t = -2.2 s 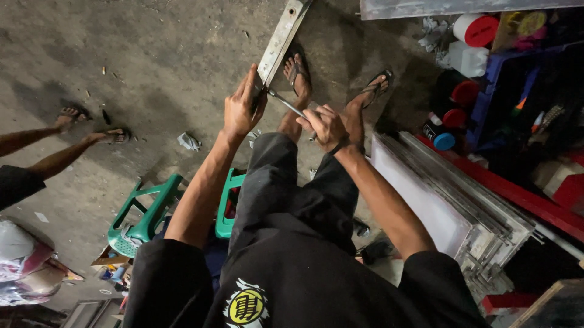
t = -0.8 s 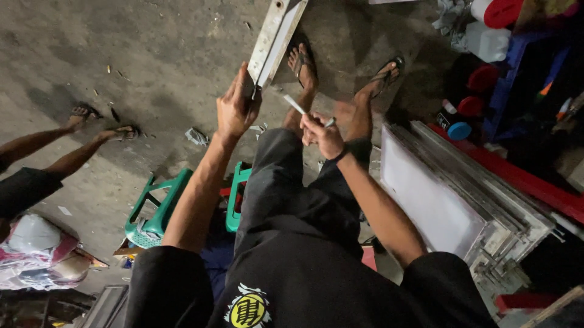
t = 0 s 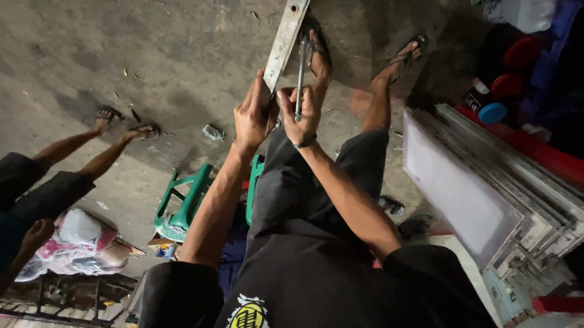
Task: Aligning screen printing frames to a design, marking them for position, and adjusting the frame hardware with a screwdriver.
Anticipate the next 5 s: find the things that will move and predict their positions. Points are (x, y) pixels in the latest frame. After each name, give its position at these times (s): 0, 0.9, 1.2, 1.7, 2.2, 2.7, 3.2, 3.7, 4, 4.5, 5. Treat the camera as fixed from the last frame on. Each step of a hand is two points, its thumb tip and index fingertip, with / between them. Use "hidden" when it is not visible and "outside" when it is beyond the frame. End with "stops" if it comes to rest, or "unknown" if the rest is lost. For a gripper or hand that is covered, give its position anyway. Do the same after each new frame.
white screen printing frame: (278, 55) (280, 54) (278, 54) (280, 54) (280, 53) (278, 59) (276, 76) (272, 72) (266, 76) (269, 71) (268, 66)
metal T-handle socket wrench: (300, 82) (302, 80) (300, 80) (299, 81) (300, 82) (315, 127) (284, 127) (284, 122) (282, 122) (283, 118) (285, 114)
left hand: (272, 101)/(261, 73) (272, 103)/(262, 72) (271, 104)/(260, 71) (272, 103)/(261, 72) (271, 100)/(261, 72) (258, 108)/(235, 80) (249, 113)/(236, 92) (251, 115)/(239, 93) (251, 114)/(238, 93) (258, 114)/(243, 94) (261, 113)/(246, 93)
right hand: (276, 94)/(291, 103) (273, 97)/(290, 103) (272, 97)/(289, 103) (273, 96)/(289, 103) (280, 97)/(292, 104) (317, 133)/(318, 136) (290, 134)/(293, 129) (292, 130)/(292, 121) (287, 130)/(291, 128) (291, 123)/(297, 127) (297, 113)/(300, 122)

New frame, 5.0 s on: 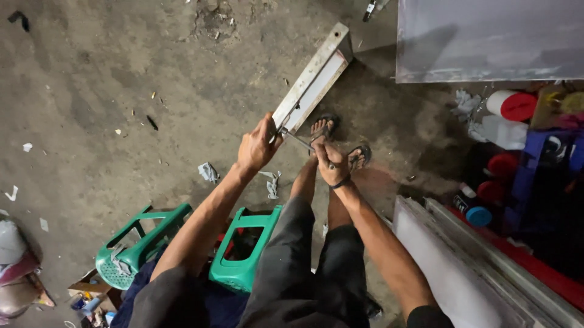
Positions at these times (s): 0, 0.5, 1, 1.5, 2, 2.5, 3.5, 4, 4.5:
white screen printing frame: (301, 96) (308, 103) (313, 108) (317, 108) (314, 107) (305, 113) (301, 113) stops
metal T-handle socket wrench: (303, 142) (315, 156) (321, 151) (314, 163) (313, 159) (313, 153) (313, 159) (311, 150) (313, 150)
left hand: (280, 137)/(274, 113) (289, 147)/(283, 123) (291, 144)/(289, 118) (279, 140)/(290, 126) (288, 147)/(285, 120) (286, 146)/(282, 119) (284, 141)/(279, 117) stops
right hand: (315, 143)/(315, 155) (318, 156)/(321, 174) (330, 147)/(337, 162) (317, 166)/(323, 156) (315, 170)/(326, 169) (319, 163)/(331, 161) (318, 169)/(329, 170) (316, 158)/(329, 157) (315, 158)/(329, 158)

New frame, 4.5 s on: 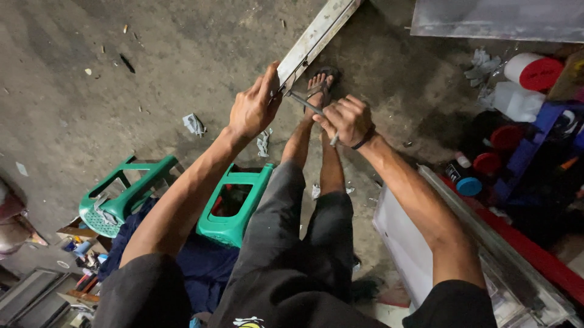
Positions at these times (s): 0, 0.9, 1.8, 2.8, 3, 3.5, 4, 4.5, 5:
metal T-handle socket wrench: (311, 108) (309, 115) (305, 104) (299, 100) (297, 95) (313, 108) (301, 105) (296, 96) (297, 96)
left hand: (278, 94)/(274, 63) (276, 93)/(275, 60) (274, 92)/(273, 67) (271, 85)/(268, 62) (270, 84)/(264, 58) (277, 89)/(267, 59) (275, 90)/(268, 61) (272, 87)/(265, 58) (269, 87)/(264, 63)
right hand: (313, 117)/(329, 118) (314, 125)/(323, 124) (314, 117)/(316, 102) (308, 111)/(307, 97) (309, 100)/(299, 101) (324, 114)/(323, 121) (309, 120)/(309, 103) (309, 112)/(304, 95) (310, 103)/(300, 98)

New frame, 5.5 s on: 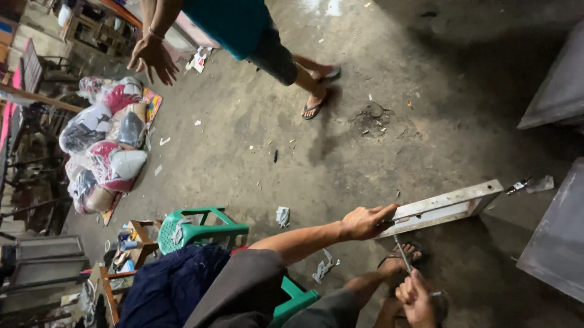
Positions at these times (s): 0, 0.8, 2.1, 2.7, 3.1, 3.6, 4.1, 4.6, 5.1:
white screen printing frame: (426, 212) (427, 210) (428, 210) (423, 209) (414, 209) (410, 207) (398, 200) stops
metal T-handle socket wrench: (404, 258) (401, 246) (409, 245) (417, 272) (415, 285) (435, 326) outside outside outside
left hand: (391, 225)/(398, 206) (390, 225)/(399, 203) (392, 226)/(399, 205) (395, 226)/(400, 204) (396, 224)/(400, 201) (402, 224)/(405, 201) (398, 212)/(399, 191) stops
right hand: (413, 269)/(407, 273) (401, 262)/(406, 248) (415, 257)/(409, 250) (425, 278)/(411, 273) (426, 295)/(411, 288) outside outside outside outside

